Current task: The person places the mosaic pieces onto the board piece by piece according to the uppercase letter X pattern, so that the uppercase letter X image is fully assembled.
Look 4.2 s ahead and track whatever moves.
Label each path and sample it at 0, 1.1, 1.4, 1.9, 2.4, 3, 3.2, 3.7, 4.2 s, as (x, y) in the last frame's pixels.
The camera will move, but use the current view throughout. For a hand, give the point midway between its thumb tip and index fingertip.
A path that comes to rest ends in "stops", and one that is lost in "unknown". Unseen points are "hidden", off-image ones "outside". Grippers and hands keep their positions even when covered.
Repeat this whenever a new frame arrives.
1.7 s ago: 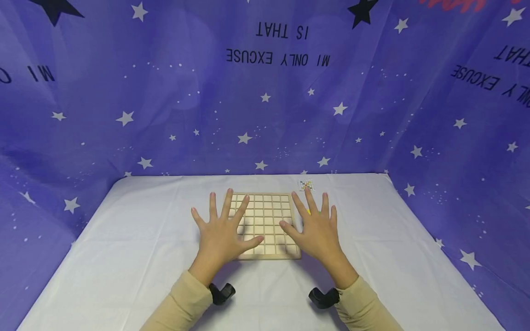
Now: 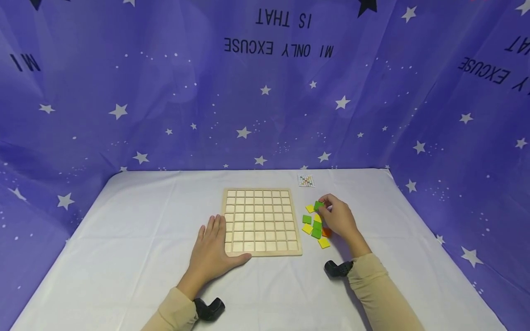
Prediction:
green square tile: (318, 206) (242, 198) stops
right hand: (317, 205) (241, 199) (239, 198) (238, 200) (251, 197) (312, 208) (314, 215) (306, 218) (302, 213)

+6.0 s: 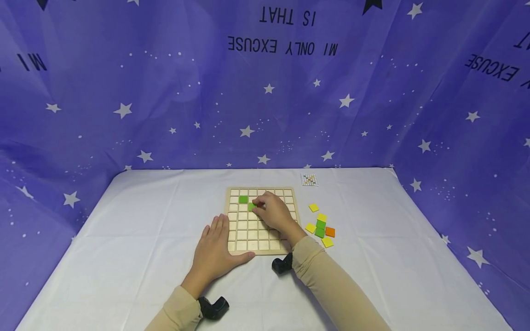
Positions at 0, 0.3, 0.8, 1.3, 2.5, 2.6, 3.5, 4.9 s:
orange square tile: (330, 232) (330, 232) (330, 232) (330, 232) (305, 216) (296, 215) (262, 214) (263, 216)
right hand: (250, 208) (253, 210) (292, 211) (329, 228) (303, 217) (294, 216) (259, 215) (318, 225)

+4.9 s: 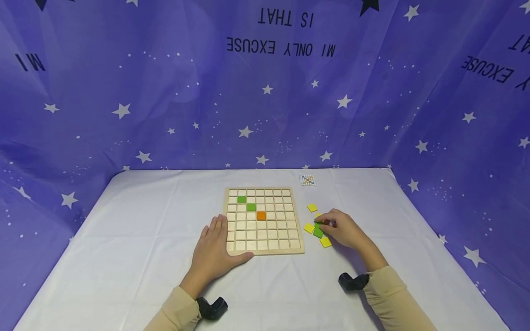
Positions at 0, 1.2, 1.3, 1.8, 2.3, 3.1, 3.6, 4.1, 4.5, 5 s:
green square tile: (319, 224) (328, 224) (326, 222) (289, 220) (272, 222) stops
green square tile: (318, 233) (318, 233) (318, 233) (318, 233) (318, 233) (318, 233) (318, 233) (317, 233) (316, 229) (292, 230)
right hand: (317, 225) (328, 225) (325, 223) (289, 220) (271, 223) (272, 229) (310, 225) (318, 234) (316, 231) (292, 231)

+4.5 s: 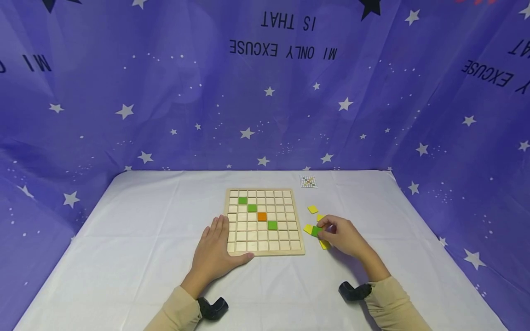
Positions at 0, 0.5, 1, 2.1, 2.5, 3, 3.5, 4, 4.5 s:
green square tile: (316, 231) (293, 231) (284, 233) stops
yellow square tile: (312, 209) (312, 209) (312, 209) (312, 209) (312, 209) (313, 209) (308, 207) (286, 198) (278, 199)
right hand: (317, 232) (293, 232) (282, 234) (282, 238) (288, 232) (313, 209) (307, 207) (285, 198) (277, 199)

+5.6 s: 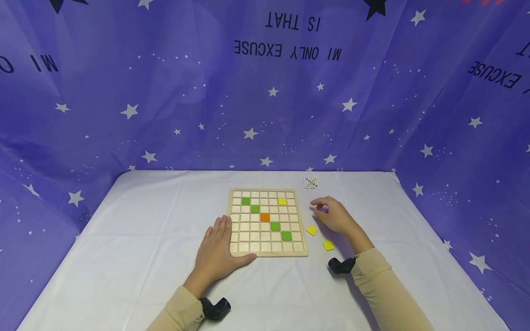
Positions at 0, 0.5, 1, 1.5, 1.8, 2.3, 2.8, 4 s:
yellow square tile: hidden (324, 220) (308, 211) (277, 208) stops
yellow square tile: (312, 230) (312, 230) (312, 230) hidden hidden hidden hidden (302, 223)
right hand: (311, 209) (323, 221) (305, 212) (275, 209) (271, 209) (271, 212) (288, 212) (301, 225)

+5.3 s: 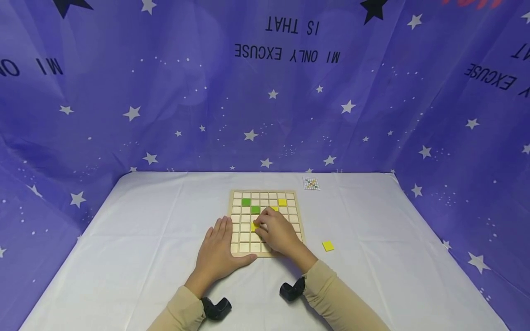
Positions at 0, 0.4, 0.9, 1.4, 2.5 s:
yellow square tile: (328, 246) (328, 246) (328, 246) (328, 246) (255, 236)
right hand: (253, 229) (256, 231) (297, 234) (326, 247) (256, 237)

